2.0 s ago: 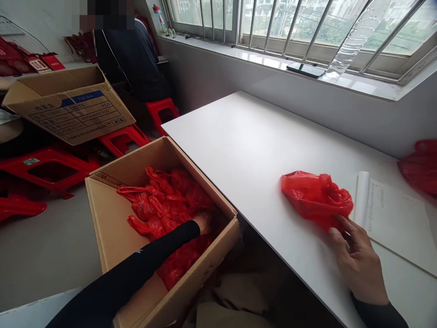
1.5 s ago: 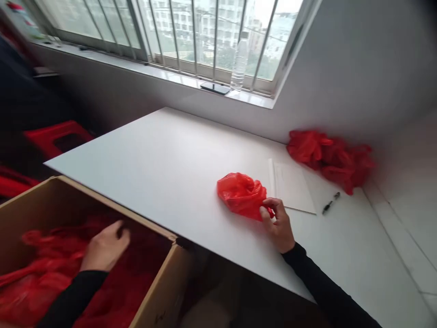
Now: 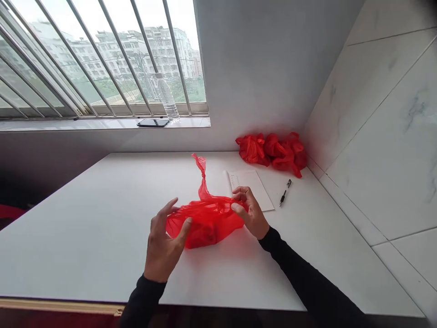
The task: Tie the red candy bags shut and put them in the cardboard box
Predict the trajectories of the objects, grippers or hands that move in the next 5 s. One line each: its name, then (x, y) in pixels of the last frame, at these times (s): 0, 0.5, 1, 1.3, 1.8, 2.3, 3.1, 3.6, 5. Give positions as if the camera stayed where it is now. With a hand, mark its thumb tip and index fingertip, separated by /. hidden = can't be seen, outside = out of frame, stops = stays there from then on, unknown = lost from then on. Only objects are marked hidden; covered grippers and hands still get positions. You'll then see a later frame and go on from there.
red plastic candy bag: (206, 221) (200, 218) (208, 235) (209, 240) (197, 240) (197, 245) (199, 249) (201, 248) (205, 245)
left hand: (188, 219)/(175, 203) (150, 222)/(156, 215) (195, 226)/(184, 213) (195, 228)/(191, 229) (158, 259)/(151, 240) (158, 273)/(156, 275) (160, 277)/(148, 251) (163, 277)/(146, 251) (174, 271)/(159, 242)
right hand: (233, 204)/(233, 196) (234, 187)/(227, 175) unknown

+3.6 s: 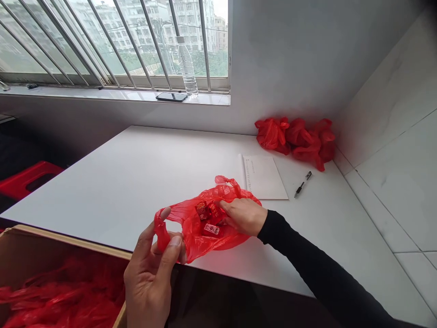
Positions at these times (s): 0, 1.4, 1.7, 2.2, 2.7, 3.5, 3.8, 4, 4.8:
red plastic candy bag: (210, 221) (214, 220) (215, 220) (214, 220) (219, 220) (238, 214) (237, 224) (231, 229) (226, 238)
left hand: (176, 239)/(162, 214) (187, 235)/(174, 208) (190, 238)/(175, 210) (183, 239)/(170, 213) (186, 244)/(172, 214) (241, 205)/(230, 184) (230, 193)/(232, 211) (215, 194)/(223, 193) (208, 214)/(215, 209)
right hand: (228, 219)/(221, 211) (219, 215)/(208, 203) (215, 223)/(204, 213) (231, 219)/(228, 224) (237, 186)/(236, 184) (243, 181)/(235, 178) (236, 192)/(222, 168) (234, 197)/(227, 199) (217, 207)/(207, 201)

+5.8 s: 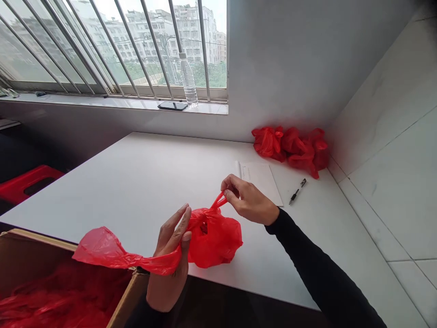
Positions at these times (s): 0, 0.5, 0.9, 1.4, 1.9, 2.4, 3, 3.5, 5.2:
red plastic candy bag: (215, 239) (216, 244) (205, 250) (210, 245) (210, 245) (218, 239) (183, 249) (46, 297) hidden
left hand: (188, 234)/(190, 211) (199, 243)/(202, 219) (178, 248)/(175, 272) (200, 274)/(191, 302) (199, 254)/(199, 271) (211, 267)/(206, 291) (167, 242)/(171, 239) (13, 297)/(18, 295) (198, 185)/(195, 178)
right hand: (227, 192)/(225, 194) (220, 202)/(218, 196) (212, 198)/(211, 202) (215, 194)/(216, 194) (218, 188)/(216, 188) (220, 189)/(223, 192) (223, 194)/(212, 190) (202, 227)/(199, 229) (260, 144)/(262, 142)

